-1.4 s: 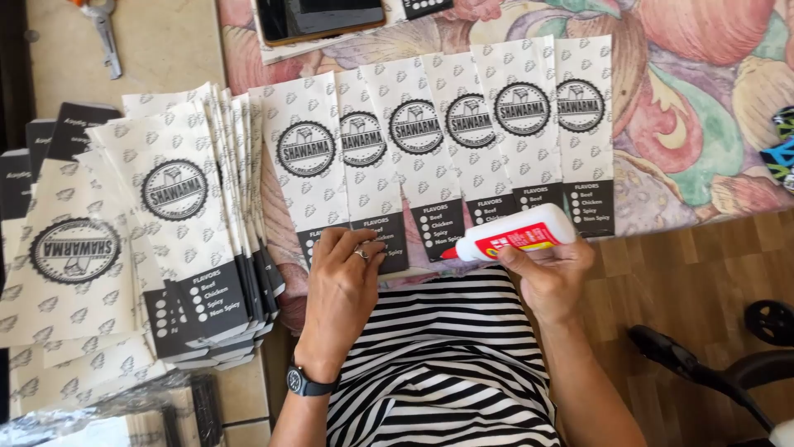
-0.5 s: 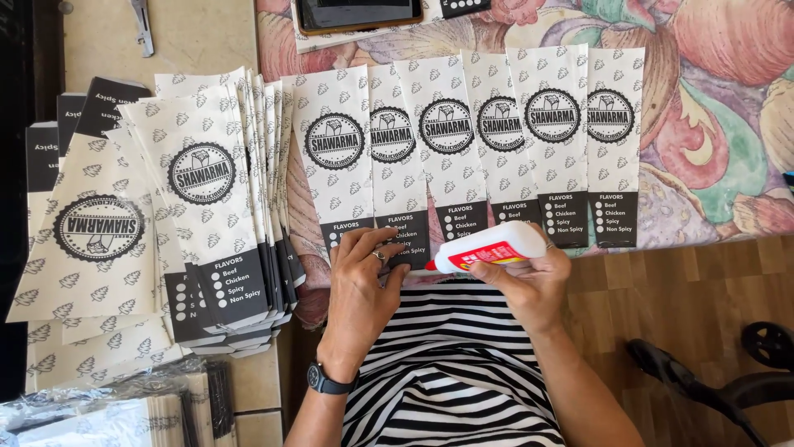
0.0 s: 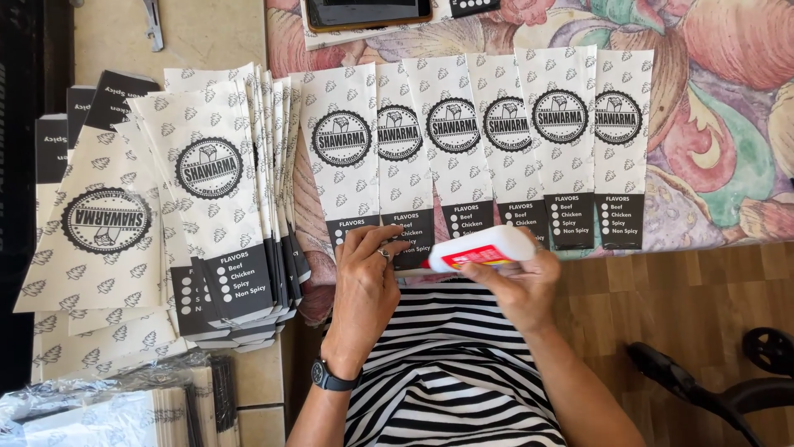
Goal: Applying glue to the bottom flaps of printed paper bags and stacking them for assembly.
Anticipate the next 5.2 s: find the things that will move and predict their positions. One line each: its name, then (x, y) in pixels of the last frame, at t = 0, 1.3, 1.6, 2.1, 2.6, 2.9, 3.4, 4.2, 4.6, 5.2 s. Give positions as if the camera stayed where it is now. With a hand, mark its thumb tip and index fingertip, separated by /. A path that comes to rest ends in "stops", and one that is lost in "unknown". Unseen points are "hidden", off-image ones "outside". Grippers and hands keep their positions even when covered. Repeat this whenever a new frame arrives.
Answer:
white glue bottle with red cap: (481, 250) (435, 247) (392, 256) (548, 227) (709, 191) stops
left hand: (386, 258)/(408, 252) (352, 272)/(352, 258) (330, 271)/(353, 261) (326, 273)/(348, 254) (595, 246)/(609, 242) (621, 249)/(629, 234) (616, 246)/(604, 252) (601, 234)/(608, 225) (595, 236)/(599, 222) (612, 251)/(625, 244)
right hand: (470, 271)/(484, 241) (424, 267)/(435, 240) (377, 276)/(386, 249) (558, 236)/(589, 201) (719, 203)/(730, 185) (642, 248)/(648, 237) (650, 242)/(649, 240) (645, 216)/(660, 214) (649, 214)/(657, 212) (659, 234)/(635, 214)

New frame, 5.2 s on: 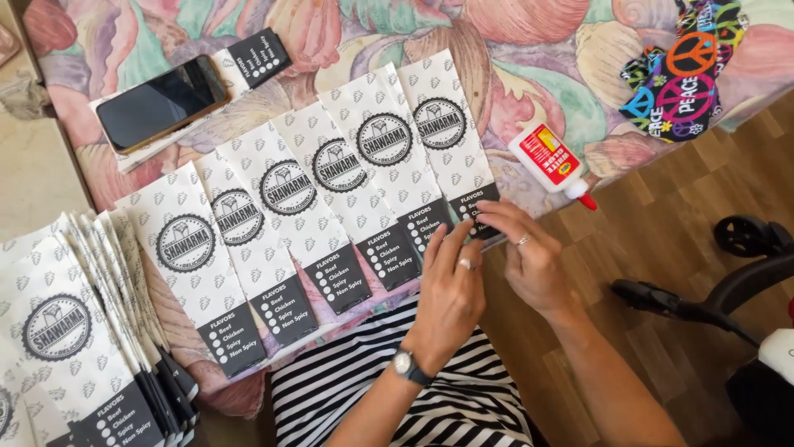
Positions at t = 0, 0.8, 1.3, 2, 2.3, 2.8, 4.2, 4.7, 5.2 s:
printed shawarma paper bag: (300, 212) (300, 212) (300, 212) (300, 212) (300, 212) (300, 212) (301, 186) (272, 174) (287, 203)
printed shawarma paper bag: (396, 166) (405, 175) (405, 175) (407, 174) (406, 173) (406, 171) (399, 170) (399, 170) (408, 140)
left hand: (472, 256)/(480, 245) (440, 275)/(437, 276) (440, 272)/(436, 274) (437, 264)/(430, 264) (448, 258)/(433, 256) (439, 262)/(428, 251) (403, 232)/(382, 223) (392, 339)/(388, 338) (334, 258)/(315, 231)
right hand: (507, 223)/(474, 216) (460, 262)/(459, 256) (464, 258)/(462, 257) (447, 242)/(465, 234) (450, 240)/(461, 233) (447, 243)/(460, 231) (301, 169)/(290, 141) (289, 189)/(264, 173) (400, 198)/(386, 190)

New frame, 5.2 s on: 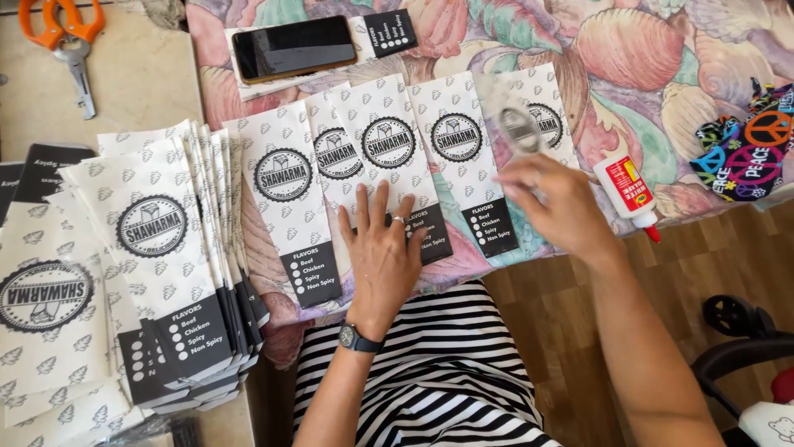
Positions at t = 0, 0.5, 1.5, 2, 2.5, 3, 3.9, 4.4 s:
printed shawarma paper bag: (397, 169) (404, 174) (417, 161) stops
printed shawarma paper bag: (464, 164) (464, 164) (464, 164) (464, 164) (467, 161) (478, 167) (485, 168) (489, 168)
printed shawarma paper bag: (525, 139) (721, 63) (602, 132) (567, 149) stops
left hand: (420, 232)/(410, 203) (433, 237)/(401, 183) (443, 215)/(428, 185) (359, 245)/(376, 190) (385, 233)/(384, 190) (510, 269)/(515, 246) (500, 253)/(492, 263) (493, 255)/(491, 252)
right hand: (506, 189)/(496, 179) (679, 134)/(696, 114) (640, 198)/(662, 163) (607, 214)/(607, 189) (504, 261)/(504, 223) (524, 255)/(527, 227) (523, 247)/(527, 250) (519, 239)/(530, 231)

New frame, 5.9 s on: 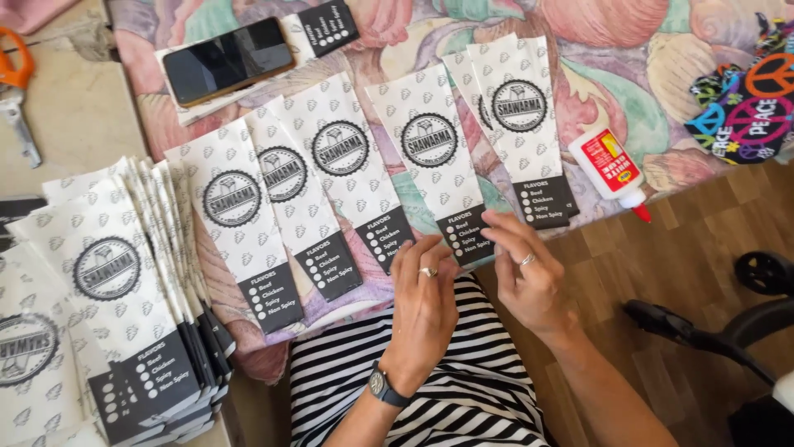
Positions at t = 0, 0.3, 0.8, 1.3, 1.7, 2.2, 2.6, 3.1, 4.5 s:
printed shawarma paper bag: (295, 201) (295, 201) (295, 201) (295, 201) (295, 201) (295, 201) (295, 201) (295, 201) (356, 196)
printed shawarma paper bag: (351, 175) (356, 176) (395, 180) (394, 181) (392, 182) (388, 184) (385, 184) (384, 185) (395, 182)
printed shawarma paper bag: (438, 166) (471, 153) stops
left hand: (445, 266)/(449, 254) (424, 270)/(411, 240) (418, 289)/(419, 274) (406, 288)/(420, 279) (418, 274)/(418, 279) (416, 281)/(419, 286) (421, 276)/(411, 273) (435, 270)/(415, 263) (385, 303)/(383, 294)
right hand: (505, 241)/(485, 229) (498, 241)/(485, 216) (444, 279)/(438, 267) (454, 277)/(447, 268) (448, 265)/(449, 265) (443, 258)/(449, 255) (446, 256)/(445, 254) (442, 258)/(446, 254) (418, 291)/(413, 284)

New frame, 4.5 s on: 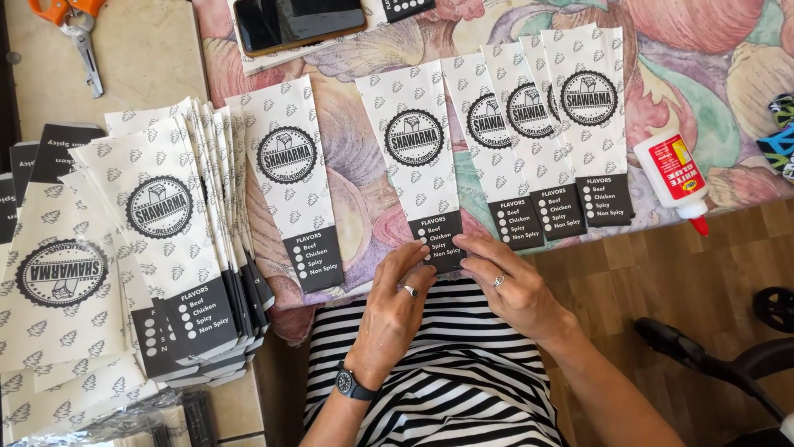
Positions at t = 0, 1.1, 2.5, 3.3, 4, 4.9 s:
printed shawarma paper bag: (293, 183) (293, 183) (386, 174) (393, 178) (393, 176) (388, 173)
printed shawarma paper bag: (419, 165) (413, 166) (467, 153) stops
left hand: (430, 278)/(431, 267) (434, 260)/(421, 255) (451, 281)/(409, 225) (403, 295)/(400, 282) (379, 288)/(399, 279) (394, 276)/(392, 264)
right hand: (465, 270)/(461, 262) (458, 253)/(462, 251) (476, 260)/(473, 237) (433, 282)/(428, 277) (436, 277)/(427, 271) (417, 262)/(424, 241)

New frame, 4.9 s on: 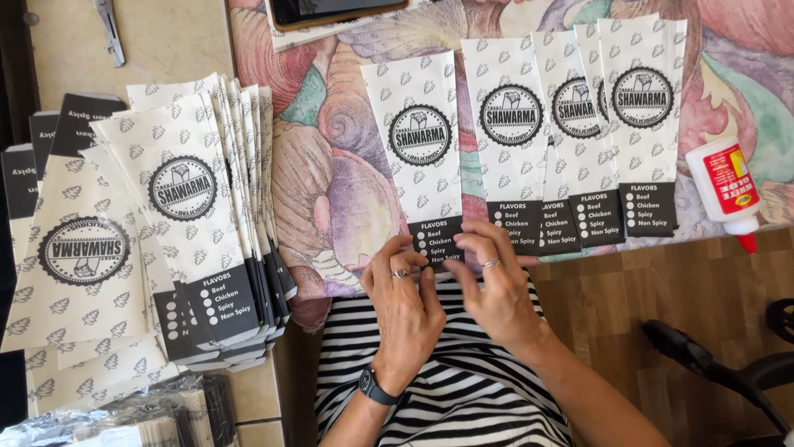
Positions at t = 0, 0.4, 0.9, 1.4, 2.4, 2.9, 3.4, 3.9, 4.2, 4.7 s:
printed shawarma paper bag: (423, 164) (418, 167) (421, 166) (422, 165) (438, 150) (442, 152) (439, 158) (503, 147) (488, 158) (488, 158)
printed shawarma paper bag: (644, 128) (644, 128) (644, 128) (644, 128) (644, 128) (644, 128) (638, 130) (551, 137) (541, 147) (541, 147)
left hand: (422, 272)/(421, 261) (427, 265)/(409, 256) (410, 268)/(415, 258) (408, 267)/(416, 244) (458, 236)/(468, 229) (460, 232)/(453, 230) (408, 182)/(392, 214) (536, 165)/(475, 108) (439, 222)/(420, 182) (363, 237)/(360, 227)
right hand: (448, 261)/(457, 240) (457, 261)/(458, 246) (460, 258)/(461, 244) (456, 259)/(460, 242) (430, 297)/(465, 227) (477, 271)/(495, 227) (654, 175)/(651, 210) (534, 203)/(572, 142) (616, 213)/(637, 178) (644, 212)/(654, 212)

